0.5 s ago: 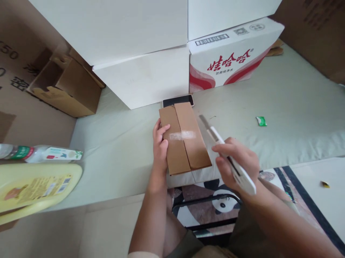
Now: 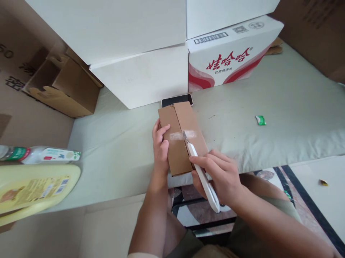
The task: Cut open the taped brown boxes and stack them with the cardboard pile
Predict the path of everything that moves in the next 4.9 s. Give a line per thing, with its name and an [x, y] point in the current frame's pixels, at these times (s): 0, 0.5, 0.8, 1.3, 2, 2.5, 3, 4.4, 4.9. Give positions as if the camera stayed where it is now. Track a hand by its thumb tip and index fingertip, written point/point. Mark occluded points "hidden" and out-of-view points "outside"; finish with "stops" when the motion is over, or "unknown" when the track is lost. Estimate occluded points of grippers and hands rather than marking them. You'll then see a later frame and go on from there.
small taped brown cardboard box: [182, 138] [182, 138] [182, 138] [180, 139] [180, 139] [179, 139] [182, 138] [176, 132] [181, 129]
white utility knife: [202, 174] [205, 178] [207, 171] [209, 166] [212, 156] [217, 163] [239, 170] [214, 127] hidden
right hand: [194, 168]/[189, 163] [195, 163]/[191, 166] [198, 160]/[194, 164] [200, 158]/[195, 160] [198, 151]/[198, 154] [203, 153]/[202, 158] [220, 157]/[213, 163] [212, 142]/[204, 136] [206, 147]/[210, 121]

